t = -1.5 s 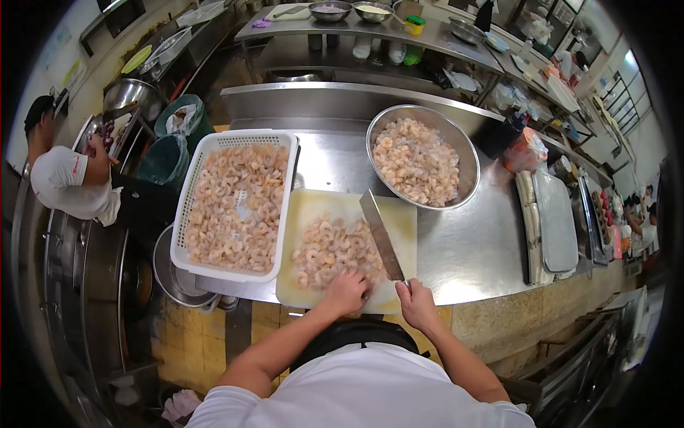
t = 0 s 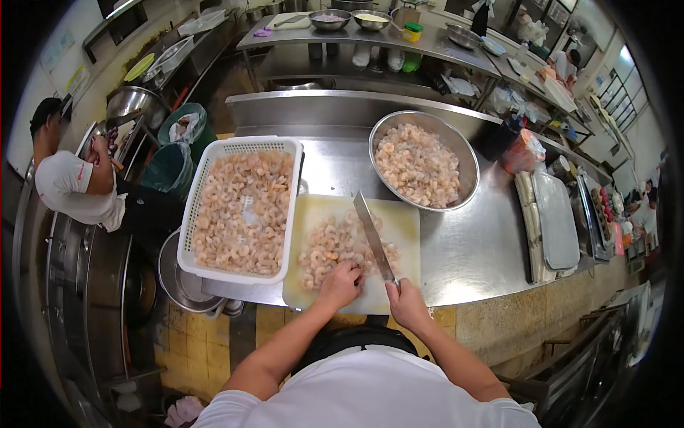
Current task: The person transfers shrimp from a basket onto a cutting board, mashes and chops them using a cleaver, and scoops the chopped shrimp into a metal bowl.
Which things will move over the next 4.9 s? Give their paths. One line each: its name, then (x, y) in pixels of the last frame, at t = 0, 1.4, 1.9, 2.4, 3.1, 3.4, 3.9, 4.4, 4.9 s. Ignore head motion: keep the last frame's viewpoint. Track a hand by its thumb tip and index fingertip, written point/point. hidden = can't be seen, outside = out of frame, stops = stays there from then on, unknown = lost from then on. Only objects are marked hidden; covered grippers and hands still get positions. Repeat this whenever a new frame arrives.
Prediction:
steel cleaver: (374, 240) (359, 236) (370, 235) (364, 228) (363, 237) (368, 238) (358, 236) stops
single peeled shrimp: hidden hidden hidden (344, 248) (328, 234) (342, 235) (343, 247) hidden hidden
left hand: (361, 281)/(361, 275) (347, 264)/(345, 257) (357, 248)/(354, 244) (348, 246)/(347, 244) (329, 235)/(327, 233) (340, 236)/(339, 230) (342, 248)/(345, 244) (332, 251)/(330, 246) (349, 282)/(346, 272)
right hand: (387, 284)/(395, 290) (374, 273)/(384, 277) (388, 281)/(396, 289) (384, 272)/(392, 279) (383, 275)/(393, 283) (387, 278)/(396, 286) (375, 274)/(386, 279) stops

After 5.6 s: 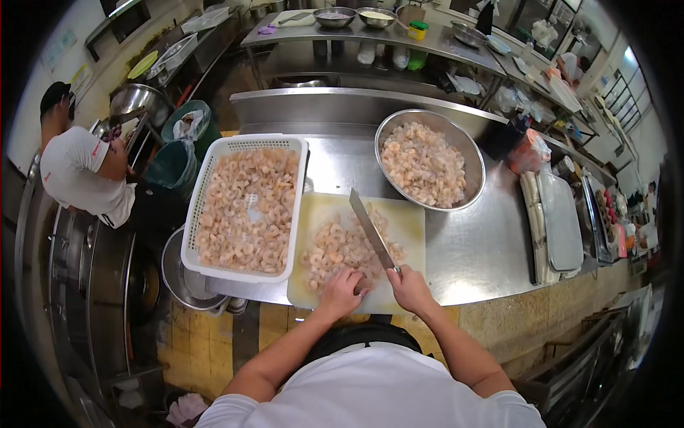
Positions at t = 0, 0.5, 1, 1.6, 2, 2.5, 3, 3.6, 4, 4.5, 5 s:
steel cleaver: (372, 231) (368, 240) (359, 243) (365, 231) (372, 229) (363, 226) (362, 233) (360, 224) (352, 225) (352, 236) (360, 227)
left hand: (366, 290)/(361, 277) (358, 293)/(355, 281) (356, 293)/(354, 282) (361, 297)/(355, 285) (367, 296)/(361, 289) (365, 287)/(358, 280) (363, 287)/(355, 279) (360, 286)/(352, 281) (354, 283)/(350, 275) (339, 273)/(324, 255) (334, 267)/(317, 249)
right hand: (389, 270)/(398, 278) (385, 289)/(393, 296) (372, 288)/(382, 293) (382, 275)/(391, 283) (389, 273)/(398, 281) (381, 273)/(391, 280) (380, 272)/(388, 278) (377, 272)/(385, 279) (370, 273)/(378, 277) (366, 276)/(376, 282) (378, 268)/(387, 277)

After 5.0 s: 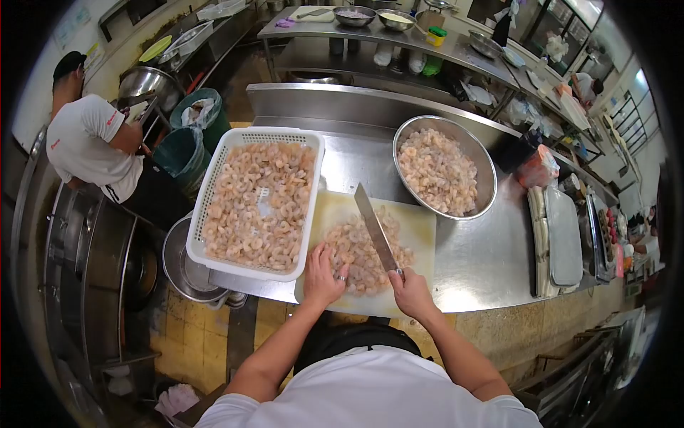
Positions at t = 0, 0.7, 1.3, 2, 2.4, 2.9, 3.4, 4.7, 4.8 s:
steel cleaver: (376, 230) (371, 237) (366, 248) (371, 243) (393, 229) (397, 241) (402, 228) (390, 244) (395, 239)
left hand: (346, 268)/(329, 249) (349, 265)/(333, 246) (347, 265)/(330, 245) (345, 260)/(327, 240) (341, 232)/(332, 219) (346, 235)/(340, 224) (348, 250)/(336, 230) (374, 294)/(367, 281) (382, 302)/(376, 289)
right hand: (391, 272)/(399, 281) (389, 278)/(397, 285) (388, 288)/(399, 293) (393, 290)/(402, 296) (403, 277)/(410, 286) (409, 282)/(416, 290) (414, 278)/(419, 286) (402, 286)/(409, 294) (409, 285)/(415, 293)

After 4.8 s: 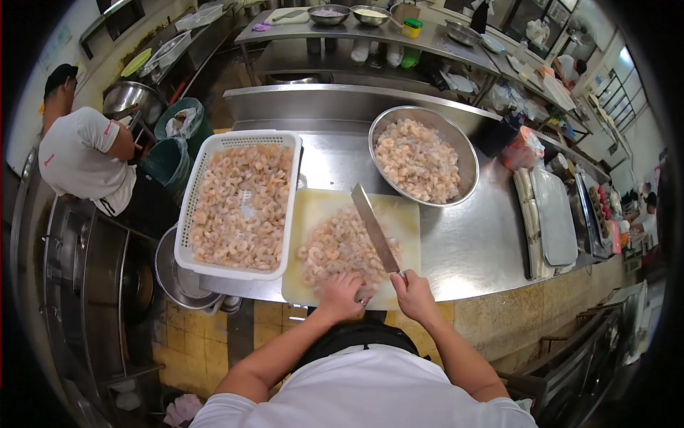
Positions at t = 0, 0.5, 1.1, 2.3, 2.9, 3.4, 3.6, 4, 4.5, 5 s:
steel cleaver: (375, 230) (395, 216) (381, 232) (345, 236) (351, 230) (413, 157) (435, 121) (430, 128) (424, 154) (439, 146)
left hand: (369, 295)/(362, 282) (372, 281)/(367, 277) (341, 265)/(333, 252) (326, 262)/(310, 242) stops
right hand: (393, 275)/(401, 283) (412, 260)/(418, 269) (397, 274)/(404, 281) (362, 278)/(370, 285) (369, 280)/(378, 286) (431, 220)/(434, 233) (445, 174)/(447, 187) (446, 163)/(449, 183) (438, 183)/(446, 196) (450, 172)/(452, 185)

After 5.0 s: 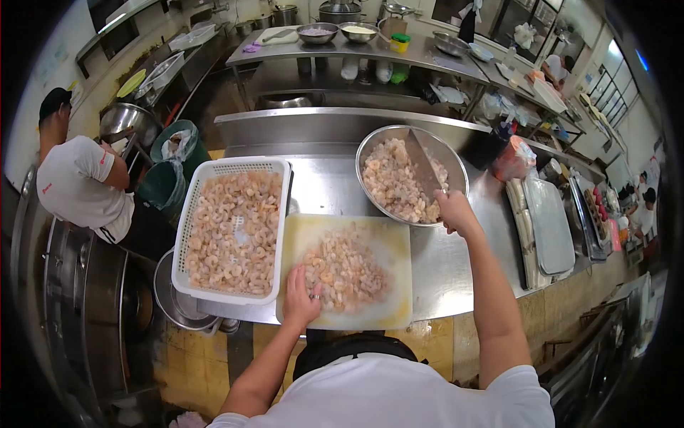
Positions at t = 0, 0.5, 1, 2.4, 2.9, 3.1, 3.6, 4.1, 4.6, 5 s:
steel cleaver: (424, 167) (435, 137) (406, 171) (427, 173) (446, 168) (431, 172) (358, 246) (334, 262) stops
right hand: (436, 193)/(440, 205) (434, 175)/(435, 192) (410, 193)/(415, 213) (432, 192)/(433, 207) (445, 199)/(444, 218) (435, 224)/(435, 241) (377, 291)/(386, 297) (354, 303)/(366, 309) (346, 300)/(356, 304) (345, 304)/(355, 312)

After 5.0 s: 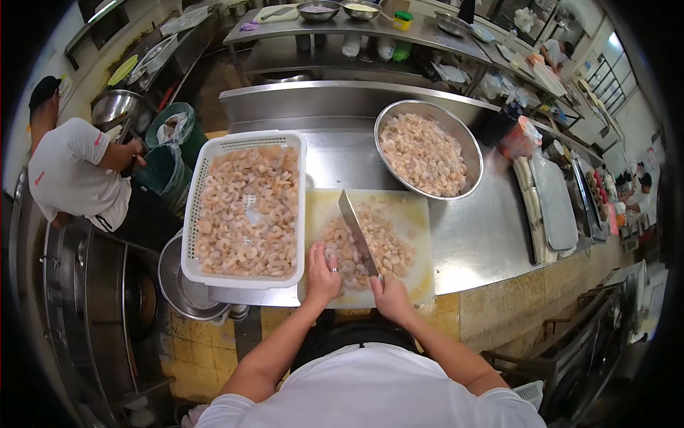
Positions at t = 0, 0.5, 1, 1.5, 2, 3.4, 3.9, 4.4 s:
steel cleaver: (358, 235) (367, 229) (354, 228) (358, 221) (368, 215) (354, 226) (359, 210) (361, 225)
left hand: (332, 257)/(322, 241) (336, 237)/(326, 224) (335, 248)/(329, 245) (334, 247)/(332, 245) (346, 244)/(343, 241) (338, 246)/(334, 242) stops
right hand: (373, 280)/(381, 288) (383, 274)/(390, 281) (372, 273)/(379, 278) (376, 269)/(384, 279) (384, 267)/(392, 274) (371, 269)/(381, 275) (379, 265)/(388, 271) (380, 269)/(390, 274)

